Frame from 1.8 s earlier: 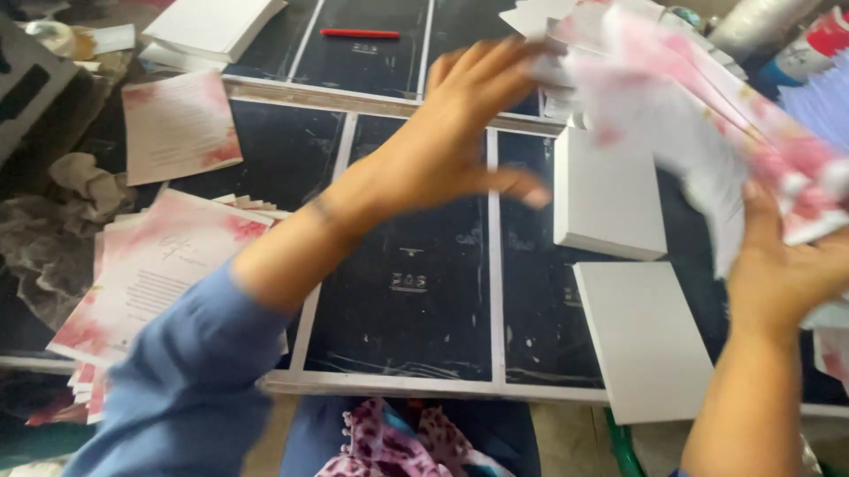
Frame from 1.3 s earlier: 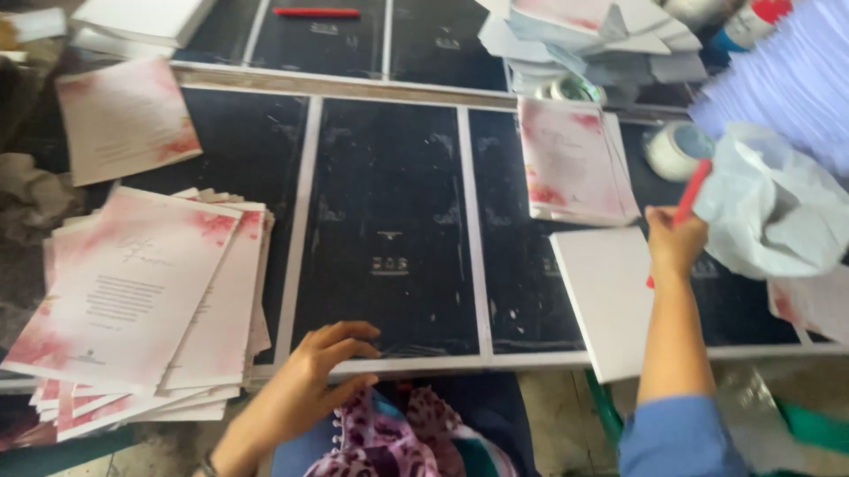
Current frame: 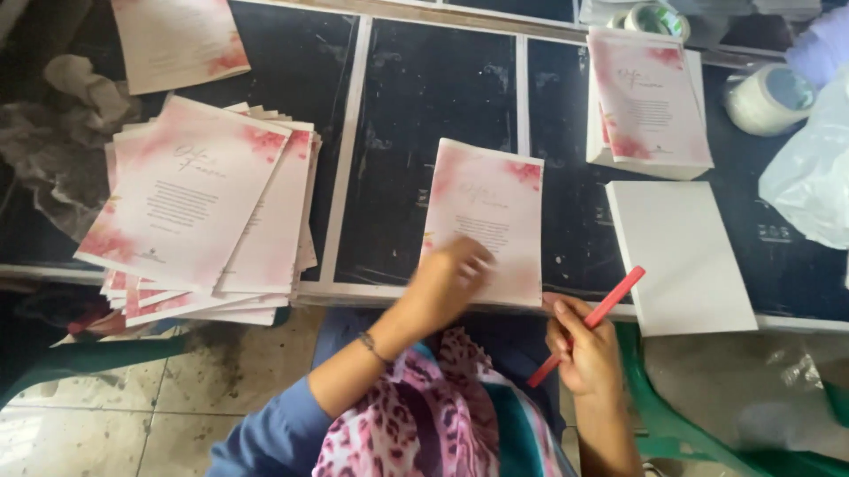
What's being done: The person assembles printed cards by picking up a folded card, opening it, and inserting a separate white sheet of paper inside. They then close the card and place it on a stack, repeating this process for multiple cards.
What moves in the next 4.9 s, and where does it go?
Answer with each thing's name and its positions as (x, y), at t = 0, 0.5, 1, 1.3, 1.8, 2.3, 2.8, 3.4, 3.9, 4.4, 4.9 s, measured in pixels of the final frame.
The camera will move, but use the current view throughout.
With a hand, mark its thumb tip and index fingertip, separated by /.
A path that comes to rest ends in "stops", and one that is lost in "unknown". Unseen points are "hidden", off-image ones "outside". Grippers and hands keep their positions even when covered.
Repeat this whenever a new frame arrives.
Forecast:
red stick tool: (588, 325) (575, 317) (609, 277) (580, 284) (764, 262) (667, 293) (597, 259) (598, 253) (581, 243) (568, 237) (569, 260)
pink floral folded card: (484, 223) (478, 221) (498, 238) (453, 234) (455, 235) (450, 226) (420, 222) (423, 223) (444, 230) (486, 225) (496, 226)
white paper sheet: (681, 256) (681, 256) (681, 256) (681, 256) (681, 260) (594, 224) (515, 224) (516, 224) (514, 231) (528, 222) hidden
left hand: (483, 270)/(488, 264) (520, 301)/(518, 292) (413, 236)/(411, 228) (338, 302)/(347, 274) (357, 280)/(345, 256) (475, 290)/(474, 268) (450, 289)/(451, 276) (446, 294)/(452, 274) (449, 342)/(458, 325) (448, 266)/(456, 263) (511, 275)/(498, 229)
right hand: (558, 306)/(548, 301) (539, 295)/(535, 288) (577, 295)/(584, 282) (574, 301)/(578, 296) (707, 281)/(763, 288) (636, 283)/(660, 264) (572, 262)/(587, 249) (567, 268)/(584, 252) (557, 269)/(573, 252) (548, 254)/(553, 249) (542, 294)/(551, 259)

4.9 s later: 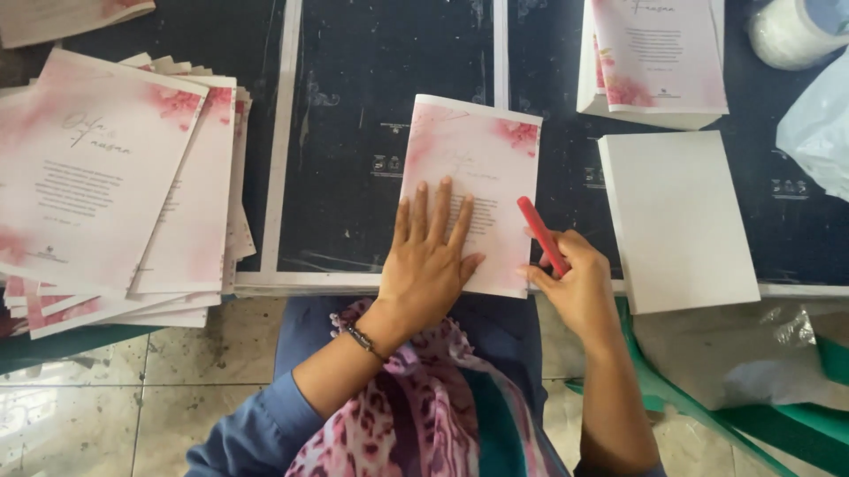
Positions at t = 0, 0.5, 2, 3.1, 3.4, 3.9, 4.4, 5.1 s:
red stick tool: (548, 242) (548, 222) (523, 191) (551, 117) (554, 297) (556, 339) (568, 298) (777, 221)
pink floral folded card: (467, 196) (466, 195) (464, 196) (127, 198) stops
pink floral folded card: (659, 46) (659, 46) (659, 46) (609, 81) (457, 273) (458, 259) (458, 254) (424, 219)
left hand: (484, 255)/(469, 200) (480, 266)/(469, 211) (436, 257)/(408, 220) (108, 246)/(73, 206) (391, 282)/(396, 257) (499, 355)/(494, 342) (438, 280)/(442, 275) (299, 301)/(269, 286)
right hand: (521, 271)/(532, 231) (549, 248)/(552, 224) (538, 219)/(533, 193) (567, 157)/(576, 155) (540, 308)/(536, 305) (531, 327)/(528, 324) (542, 310)/(545, 299) (713, 239)/(765, 256)

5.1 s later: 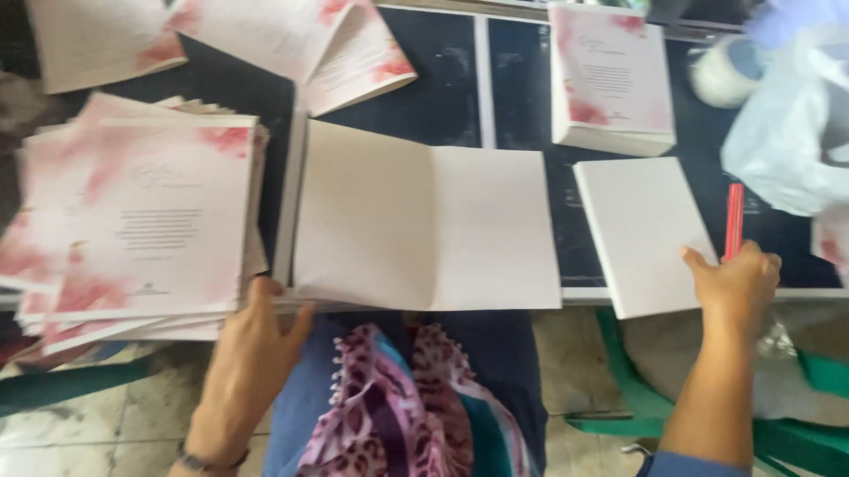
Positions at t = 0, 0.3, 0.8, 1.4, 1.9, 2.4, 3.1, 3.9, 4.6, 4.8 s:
red stick tool: (734, 232) (764, 228) (609, 250) (585, 245) (563, 228) (553, 226) (539, 244) (398, 208) (499, 235) (521, 184)
pink floral folded card: (427, 225) (431, 224) (379, 213) (376, 211) (410, 217) (407, 216) (460, 213) (454, 208) (459, 220) (469, 220)
white paper sheet: (646, 236) (669, 223) (513, 206) (490, 210) (486, 220) (481, 222) hidden hidden hidden hidden
left hand: (310, 308)/(280, 296) (327, 277)/(311, 259) (439, 279)/(434, 258) (432, 283)/(424, 261) (425, 294)/(434, 278) (366, 285)/(361, 253) (486, 295)/(486, 245) (407, 302)/(413, 275) (422, 279)/(398, 245) (420, 253)/(394, 217)
right hand: (682, 251)/(729, 264) (708, 256)/(756, 260) (560, 254)/(579, 229) (543, 253)/(561, 235) (529, 257)/(553, 243) (525, 255)/(547, 245) (530, 275)/(541, 238) (454, 212)/(440, 217) (516, 261)/(508, 236) (525, 209)/(532, 206)

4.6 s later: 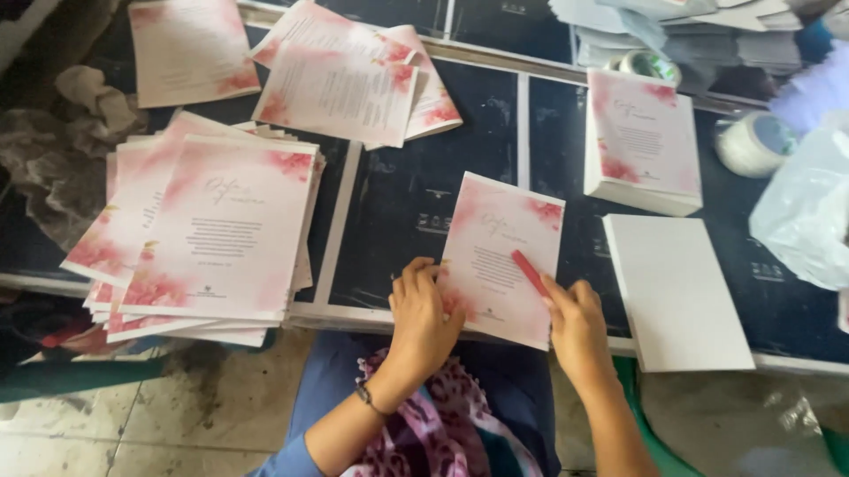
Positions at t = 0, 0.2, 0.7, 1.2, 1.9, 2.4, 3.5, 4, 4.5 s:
red stick tool: (533, 276) (559, 230) (596, 158) (612, 156) (558, 194) (585, 391) (611, 325) (762, 301) (773, 295)
pink floral folded card: (501, 258) (514, 260) (229, 214) stops
pink floral folded card: (638, 133) (638, 133) (638, 133) (644, 132) (601, 169) (493, 295) (481, 245) (467, 261) (468, 260)
left hand: (459, 311)/(439, 276) (463, 286)/(442, 250) (179, 241)/(159, 217) (445, 285)/(445, 265) (441, 278)/(438, 250) (492, 360)/(502, 327) (356, 304)/(339, 294) (355, 322)/(350, 298) (394, 301)/(387, 283)
right hand: (548, 303)/(543, 278) (561, 254)/(568, 251) (606, 182)/(614, 183) (611, 184)/(624, 185) (577, 221)/(588, 230) (556, 388)/(548, 380) (593, 352)/(593, 341) (710, 316)/(750, 327) (725, 316)/(757, 321)

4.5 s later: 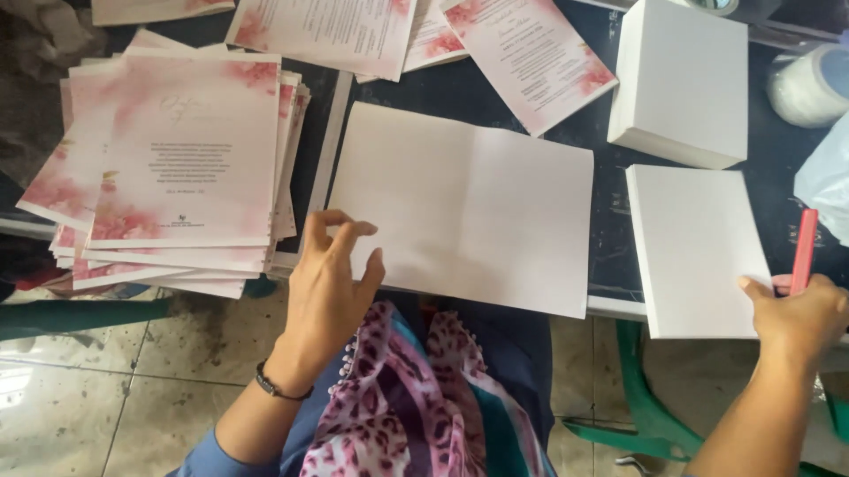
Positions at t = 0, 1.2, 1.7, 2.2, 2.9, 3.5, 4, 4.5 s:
red stick tool: (803, 258) (635, 260) (622, 258) (605, 236) (533, 209) (537, 234) (402, 265) (382, 242)
pink floral folded card: (462, 209) (420, 186) (418, 189) (441, 202) (437, 194) (458, 201) (449, 200) (451, 198)
white paper sheet: (699, 252) (523, 204) (524, 203) (531, 209) (470, 206) hidden hidden hidden
left hand: (376, 252)/(370, 232) (454, 270)/(448, 261) (452, 270)/(452, 251) (447, 275)/(452, 261) (367, 237)/(371, 216) (472, 261)/(468, 207) (488, 360)/(494, 325) (479, 350)/(492, 325)
right hand: (744, 279)/(779, 286) (582, 258)/(604, 237) (576, 256)/(597, 236) (563, 260)/(590, 241) (522, 238)/(535, 235) (506, 283)/(531, 237) (459, 248)/(432, 221) (413, 227)/(437, 233)

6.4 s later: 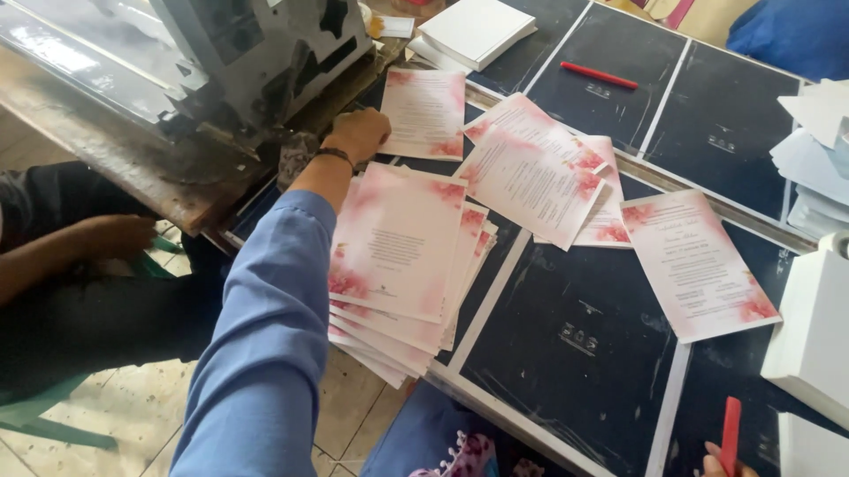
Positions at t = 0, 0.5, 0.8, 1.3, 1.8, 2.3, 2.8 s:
red stick tool: hidden hidden hidden (733, 445) (741, 459) outside outside
pink floral folded card: (423, 114) (427, 112) (428, 111) (464, 110) (624, 360) (587, 385) (603, 394)
left hand: (376, 138)/(381, 145) (377, 139)/(381, 147) (383, 141)/(384, 143) (437, 88)/(458, 84) (633, 430)/(716, 437) (459, 386)/(488, 376) (505, 395)/(506, 355)

